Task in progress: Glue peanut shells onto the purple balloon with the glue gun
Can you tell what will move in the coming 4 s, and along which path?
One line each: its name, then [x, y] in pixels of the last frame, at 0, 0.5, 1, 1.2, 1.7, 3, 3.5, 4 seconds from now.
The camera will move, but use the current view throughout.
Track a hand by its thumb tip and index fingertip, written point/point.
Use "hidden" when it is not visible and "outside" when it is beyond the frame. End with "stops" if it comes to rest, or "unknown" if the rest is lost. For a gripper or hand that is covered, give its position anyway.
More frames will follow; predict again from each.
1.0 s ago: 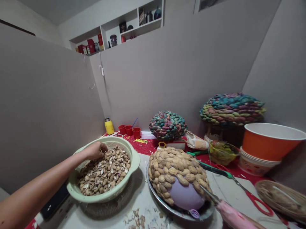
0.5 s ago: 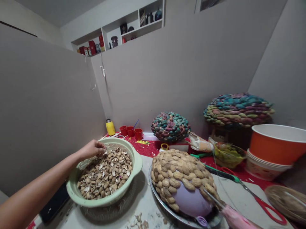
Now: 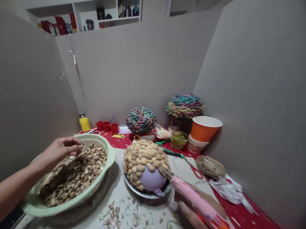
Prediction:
pink glue gun: [196, 200] [201, 208] [201, 207] [199, 206] [198, 205] [200, 198] [202, 199] [205, 200]
peanut shell: [81, 146] [110, 156] [148, 169] [148, 168] [151, 172] [160, 170] [159, 168] [162, 171]
left hand: [84, 147]/[83, 147] [136, 187]/[144, 189] [144, 178]/[150, 176] [145, 178]/[150, 176] [146, 176]/[152, 176] [154, 175]/[161, 175] [154, 171]/[158, 167] [155, 175]/[164, 177]
right hand: [182, 202]/[176, 183] [186, 202]/[180, 203] [185, 201]/[192, 212] [186, 203]/[193, 214] [184, 203]/[189, 212] [188, 198]/[190, 206] [189, 198]/[199, 212] [190, 197]/[188, 201]

